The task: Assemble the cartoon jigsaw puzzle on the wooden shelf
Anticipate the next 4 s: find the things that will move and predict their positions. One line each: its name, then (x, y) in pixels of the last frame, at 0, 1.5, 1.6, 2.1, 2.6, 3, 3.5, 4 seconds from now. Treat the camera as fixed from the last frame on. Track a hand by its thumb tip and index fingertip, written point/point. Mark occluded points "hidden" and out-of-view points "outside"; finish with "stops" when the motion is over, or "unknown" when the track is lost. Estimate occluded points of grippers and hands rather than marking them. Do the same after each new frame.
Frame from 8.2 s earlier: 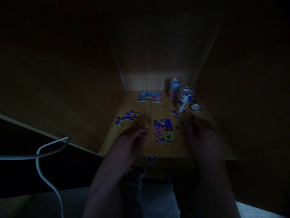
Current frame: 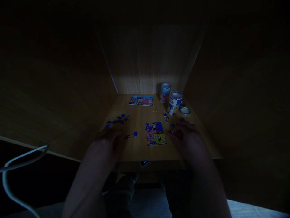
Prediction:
dark red jigsaw piece: (127, 137) (145, 140) (146, 141) (148, 143) stops
pink jigsaw piece: (168, 132) (160, 135) (160, 135) (159, 135) (159, 135) (157, 135) stops
left hand: (120, 137)/(122, 137) (143, 143)/(144, 141) (143, 145)/(144, 142) (145, 147)/(146, 144) (146, 148)/(149, 149) (145, 147)/(148, 150) (144, 146)/(148, 148) (143, 147)/(150, 148)
right hand: (169, 133)/(173, 133) (162, 137)/(160, 137) (161, 137)/(160, 137) (161, 137)/(159, 137) (160, 137)/(157, 140) (159, 138)/(157, 143) stops

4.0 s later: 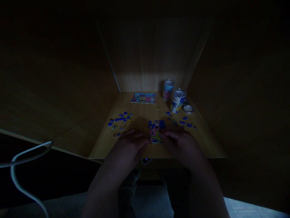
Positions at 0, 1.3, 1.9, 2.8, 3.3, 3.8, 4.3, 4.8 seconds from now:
yellow, pink and blue jigsaw piece: hidden hidden (182, 130) (163, 132) (156, 137) (144, 138) (145, 138) (141, 137)
left hand: (146, 144)/(152, 146) (148, 141)/(154, 140) (137, 131)/(138, 132) (156, 141)/(158, 131) (157, 141)/(159, 135) (144, 141)/(146, 136) (143, 142)/(146, 137) (139, 138)/(140, 137)
right hand: (162, 136)/(160, 140) (181, 128)/(183, 129) (181, 130)/(184, 132) (166, 131)/(172, 132) (161, 135)/(166, 136) (161, 133)/(160, 133) (159, 135)/(158, 134) (159, 135)/(158, 134)

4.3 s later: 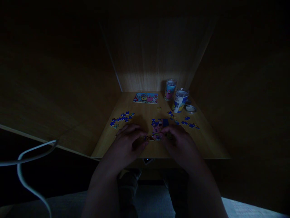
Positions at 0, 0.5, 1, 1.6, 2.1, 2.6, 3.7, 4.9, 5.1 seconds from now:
yellow, pink and blue jigsaw piece: (147, 137) (143, 136) (143, 137) (145, 137) (151, 134) (150, 132) (151, 132) (138, 139) (138, 139)
left hand: (145, 141)/(148, 137) (141, 138)/(142, 137) (139, 137)/(142, 137) (142, 139)/(143, 140) (148, 135)/(147, 137) (149, 131)/(154, 131) (149, 131)/(154, 131) (123, 129)/(127, 128) unknown
right hand: (161, 134)/(161, 134) (161, 135)/(160, 134) (161, 134)/(160, 134) (161, 135)/(160, 134) (161, 135)/(160, 134) (160, 135)/(159, 134) (163, 139)/(155, 140) (165, 138)/(156, 137) (167, 137)/(158, 136)

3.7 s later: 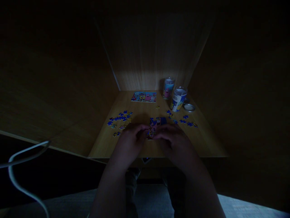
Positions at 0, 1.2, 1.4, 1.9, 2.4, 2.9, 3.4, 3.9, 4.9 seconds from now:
yellow, pink and blue jigsaw piece: (149, 131) (136, 139) stops
left hand: (147, 131)/(152, 130) (120, 129)/(124, 127) unknown
right hand: (161, 138)/(153, 140) (163, 137)/(154, 137) (165, 136)/(156, 136) (164, 135)/(156, 135) (164, 134)/(157, 134) stops

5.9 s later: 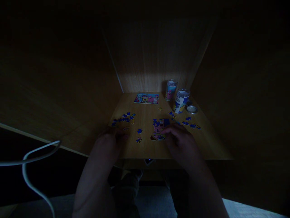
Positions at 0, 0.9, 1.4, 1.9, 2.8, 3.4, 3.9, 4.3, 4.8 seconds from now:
blue and orange patterned jigsaw piece: hidden (134, 133) (150, 137) (149, 137) (154, 131) (160, 133) (161, 134) (161, 133) (151, 130)
right hand: (169, 134)/(161, 135) (168, 134)/(161, 135) (168, 134)/(161, 135) (168, 135)/(161, 135) (161, 138)/(157, 137) (163, 134)/(162, 134) (165, 132)/(163, 133) stops

